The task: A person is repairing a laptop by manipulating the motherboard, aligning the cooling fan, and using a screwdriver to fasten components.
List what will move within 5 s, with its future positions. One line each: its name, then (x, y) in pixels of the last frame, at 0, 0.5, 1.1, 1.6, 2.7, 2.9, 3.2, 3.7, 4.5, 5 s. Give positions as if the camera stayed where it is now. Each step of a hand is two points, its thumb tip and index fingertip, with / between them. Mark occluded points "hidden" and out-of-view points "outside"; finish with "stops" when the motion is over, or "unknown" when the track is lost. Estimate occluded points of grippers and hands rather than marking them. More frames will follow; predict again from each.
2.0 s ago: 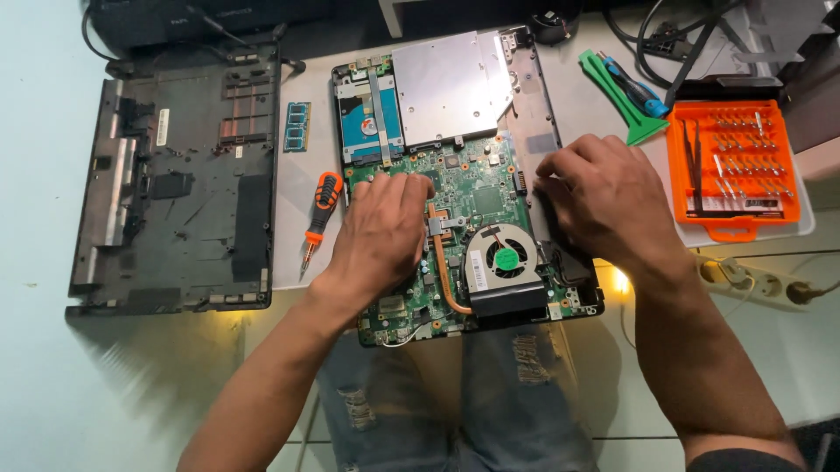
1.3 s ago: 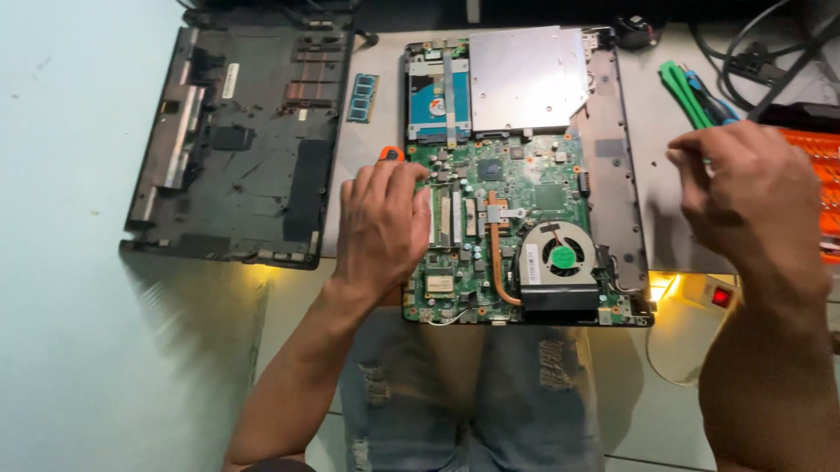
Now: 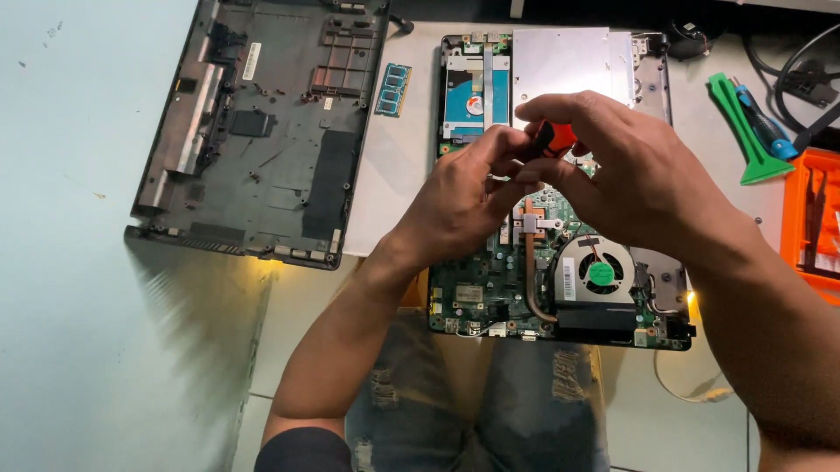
orange and black screwdriver: (541, 142) (544, 152) (544, 160) (421, 164) (410, 178) stops
cooling fan with copper heat pipe: (595, 279) (595, 279) (595, 279) (590, 283) (609, 286) (615, 284) (620, 289) (591, 288) (601, 296) (605, 295)
left hand: (542, 181)/(535, 157) (536, 192)/(528, 153) (535, 194)/(522, 153) (426, 209)/(419, 195) (520, 227)/(509, 177) (541, 252)/(519, 209) (555, 275)/(555, 280) (528, 288)/(536, 283) (554, 310)/(543, 292) (570, 321)/(540, 290)
right hand: (534, 170)/(530, 111) (537, 178)/(520, 126) (527, 189)/(507, 121) (584, 361)/(570, 222) (586, 354)/(611, 231) (584, 349)/(623, 225) (606, 350)/(653, 232) (738, 354)/(760, 331) (655, 330)/(660, 318) (677, 325)/(684, 318)

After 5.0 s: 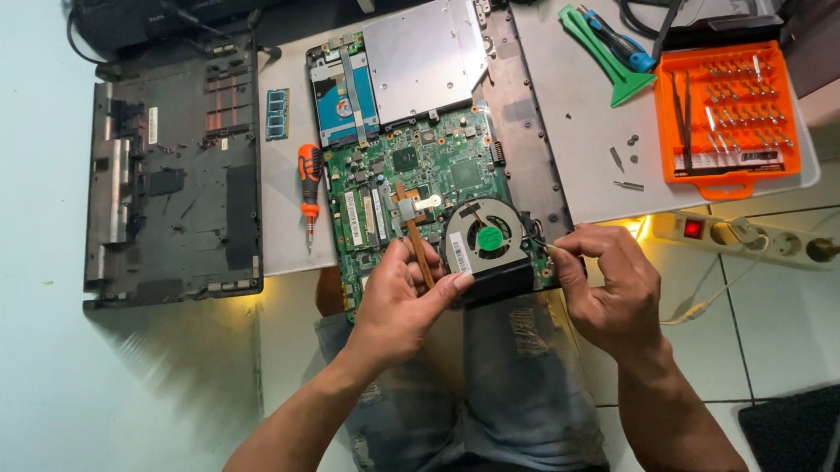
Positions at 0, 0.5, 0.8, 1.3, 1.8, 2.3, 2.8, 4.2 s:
cooling fan with copper heat pipe: (486, 246) (495, 267) (502, 291) (498, 301) (486, 303) (487, 306) (483, 276) (455, 249)
thin black cable: (538, 239) (509, 196) (517, 203) (495, 241) (477, 263) (473, 271) hidden (658, 222)
left hand: (462, 280)/(435, 261) (464, 299)/(442, 275) (469, 318)/(451, 288) (469, 325)/(457, 299) (465, 321)/(451, 296) (464, 325)/(455, 281) (441, 287)/(445, 274) (421, 277)/(423, 266)
right hand: (552, 253)/(555, 244) (552, 245)/(544, 213) (527, 230)/(524, 181) (519, 247)/(529, 231) (500, 277)/(493, 254) (499, 280)/(492, 270) (532, 295)/(527, 286) (699, 266)/(699, 262)

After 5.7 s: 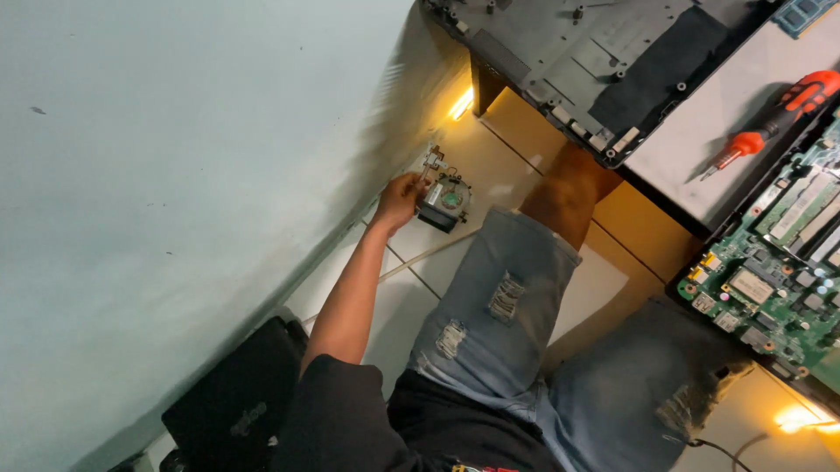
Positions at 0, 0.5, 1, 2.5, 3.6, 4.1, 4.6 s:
cooling fan with copper heat pipe: (446, 202) (447, 204) (437, 209) (425, 202) stops
open laptop chassis with green motherboard: (785, 262) (785, 262) (785, 262) (806, 213) outside (824, 274) (749, 258)
thin black cable: hidden hidden hidden outside (712, 403) hidden hidden
left hand: (420, 181)/(427, 183) (426, 182)/(430, 182) (428, 189)/(428, 185) (642, 271)/(667, 221) (656, 242)/(650, 272) (663, 239)/(623, 260) (603, 240)/(587, 263)

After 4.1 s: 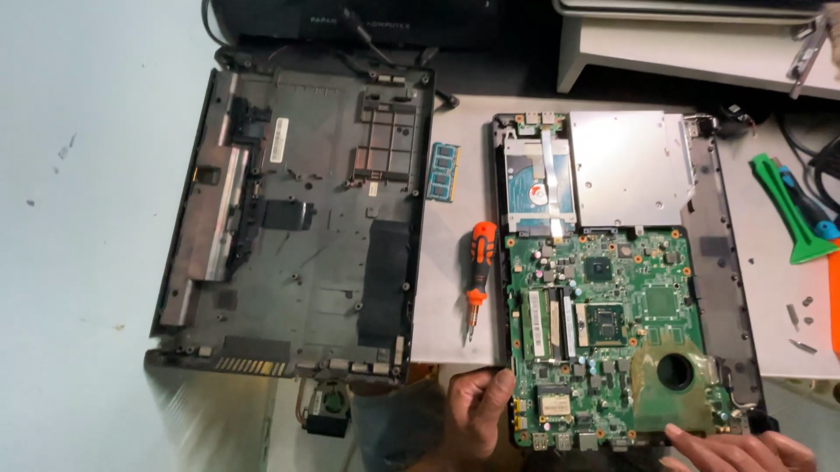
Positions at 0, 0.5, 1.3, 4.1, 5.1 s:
open laptop chassis with green motherboard: (619, 275) (564, 271) (544, 266) (589, 351) (535, 274)
left hand: (506, 378)/(495, 416) (475, 374)/(481, 398) (500, 388)/(523, 405) unknown
right hand: (675, 449)/(674, 425) (748, 434)/(755, 409) (751, 431)/(747, 405) (658, 214)/(676, 148) outside/(706, 382)

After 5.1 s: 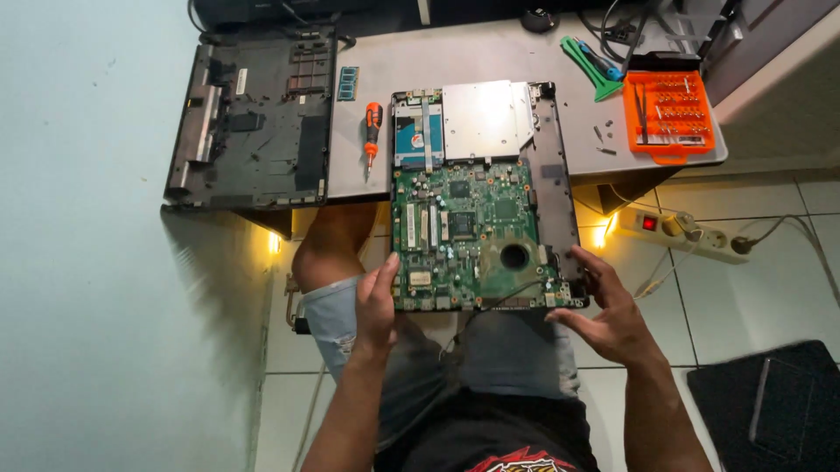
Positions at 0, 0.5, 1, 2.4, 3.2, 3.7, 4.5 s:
open laptop chassis with green motherboard: (483, 194) (489, 187) (526, 204) (480, 228) (477, 225) (490, 214) (504, 180)
left hand: (395, 253)/(405, 277) (405, 239)/(412, 249) (391, 258)/(429, 270) (365, 341)/(367, 311) (470, 332)/(458, 299) (520, 320)/(491, 288) (460, 311)/(463, 294)
right hand: (548, 321)/(573, 248) (595, 268)/(555, 247) (651, 287)/(640, 252) (792, 132)/(650, 133) (589, 197)/(576, 189) (600, 192)/(607, 165) (602, 304)/(622, 269)

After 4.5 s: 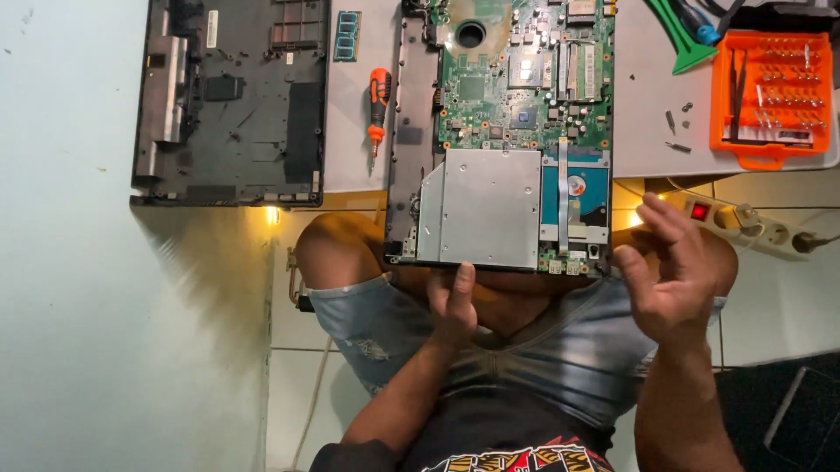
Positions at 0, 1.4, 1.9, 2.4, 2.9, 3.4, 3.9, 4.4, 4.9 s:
orange and black screwdriver: (377, 117) (350, 95) (529, 72) (496, 81) (490, 94) (481, 97) (486, 96) (486, 97) (484, 104)
left hand: (469, 276)/(472, 259) (475, 254)/(481, 249) (452, 260)/(454, 270) (448, 262)/(452, 261) (454, 265)/(456, 276) (449, 265)/(454, 262) (454, 267)/(459, 280) (450, 266)/(461, 262) (450, 265)/(460, 269)
right hand: (621, 247)/(640, 206) (357, 77)/(356, 56) (532, 82)/(568, 18) (502, 93)/(526, 31) (503, 111)/(514, 52) (510, 85)/(493, 55) (510, 78)/(503, 40) (514, 84)/(502, 44) (508, 97)/(499, 52)

